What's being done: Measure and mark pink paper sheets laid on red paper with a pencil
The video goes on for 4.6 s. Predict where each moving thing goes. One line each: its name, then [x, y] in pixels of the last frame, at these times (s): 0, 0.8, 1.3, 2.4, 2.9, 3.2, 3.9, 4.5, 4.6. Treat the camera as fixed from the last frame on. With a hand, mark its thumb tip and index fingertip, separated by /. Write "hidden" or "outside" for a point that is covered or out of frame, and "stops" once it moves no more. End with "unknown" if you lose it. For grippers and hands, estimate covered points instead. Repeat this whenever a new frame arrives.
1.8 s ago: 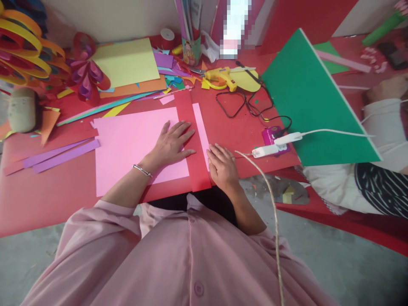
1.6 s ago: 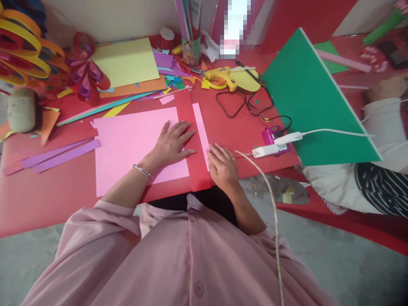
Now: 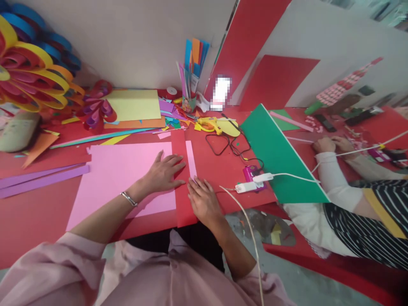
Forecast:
wide red paper strip: [182, 177] [182, 189] [186, 188] [182, 179] stops
left hand: [183, 180]/[184, 165] [183, 168]/[186, 153] [189, 171]/[186, 152] stops
right hand: [188, 194]/[182, 184] [174, 152]/[169, 148] [162, 128]/[164, 130] [192, 137]/[191, 141] [190, 135]/[188, 138] [191, 135]/[187, 139] [190, 137]/[189, 143] stops

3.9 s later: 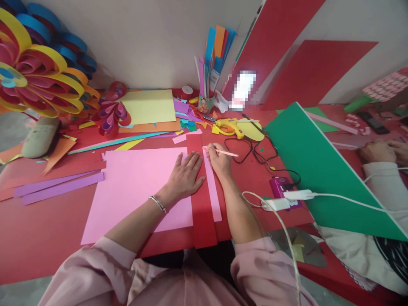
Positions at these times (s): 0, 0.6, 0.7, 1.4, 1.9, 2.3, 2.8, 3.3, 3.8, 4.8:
pink pencil: [224, 152] [223, 152] [223, 153] [222, 152] [224, 161] [228, 184] [240, 239] [243, 267] [223, 261] [226, 203]
right hand: [210, 143]/[208, 149] [209, 143]/[207, 149] [209, 143]/[207, 149] [210, 144]/[207, 149] [211, 152]/[208, 157] [213, 172]/[210, 176] [222, 216]/[217, 219] [223, 235]/[218, 234] [212, 238]/[206, 229] [210, 185]/[207, 175]

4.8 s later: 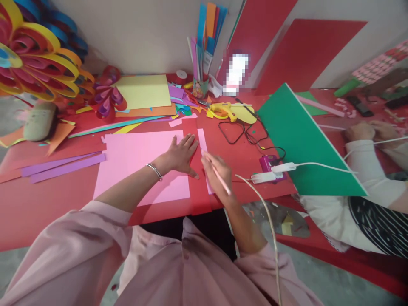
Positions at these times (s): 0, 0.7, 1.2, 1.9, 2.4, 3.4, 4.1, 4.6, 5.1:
pink pencil: [218, 175] [214, 137] [213, 138] [220, 168] [225, 193] [226, 193] [230, 219] [231, 226] [216, 202]
right hand: [204, 160]/[201, 152] [200, 128]/[200, 132] [200, 131]/[201, 134] [205, 157]/[204, 160] [209, 179]/[207, 180] [209, 177]/[208, 180] [213, 199]/[210, 200] [214, 202]/[210, 203] [208, 189]/[204, 182]

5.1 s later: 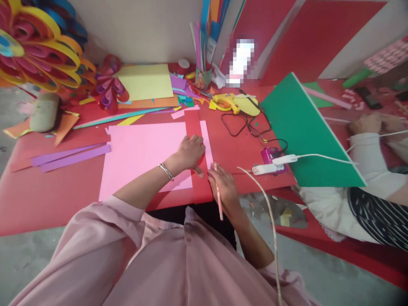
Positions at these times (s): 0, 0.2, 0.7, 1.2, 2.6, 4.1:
wide red paper strip: [198, 157] [198, 157] [191, 160] stops
left hand: [203, 175]/[199, 153] [207, 167]/[199, 152] [196, 163]/[197, 144] stops

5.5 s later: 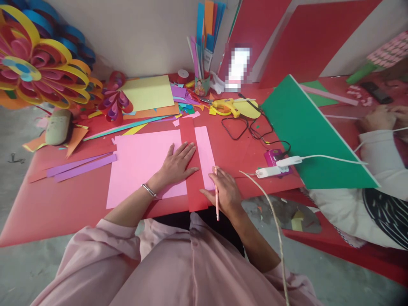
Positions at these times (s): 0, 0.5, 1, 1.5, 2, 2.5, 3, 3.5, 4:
pink pencil: [217, 194] [217, 194] [217, 154] [210, 137] [215, 133] [206, 135] stops
left hand: [198, 168]/[196, 148] [198, 171]/[194, 140] stops
right hand: [203, 188]/[207, 175] [203, 187]/[207, 176] [203, 140]/[200, 138] [199, 124]/[197, 126] [202, 121]/[199, 123] [193, 131]/[197, 128] [192, 133]/[196, 130] [190, 135]/[195, 129] [189, 135]/[194, 127]

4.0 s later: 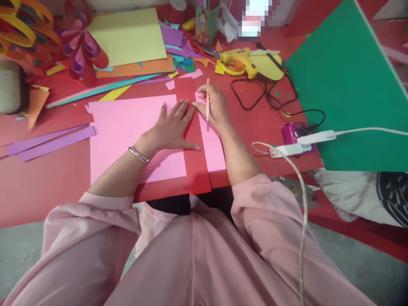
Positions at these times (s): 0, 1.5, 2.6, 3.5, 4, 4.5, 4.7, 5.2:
pink pencil: [208, 104] [208, 106] [207, 105] [217, 104] [209, 106] stops
right hand: [188, 102]/[194, 91] [191, 99]/[197, 96] [190, 100]/[196, 94] [201, 88]/[199, 89] [195, 97]/[196, 95] [195, 102]/[197, 96] stops

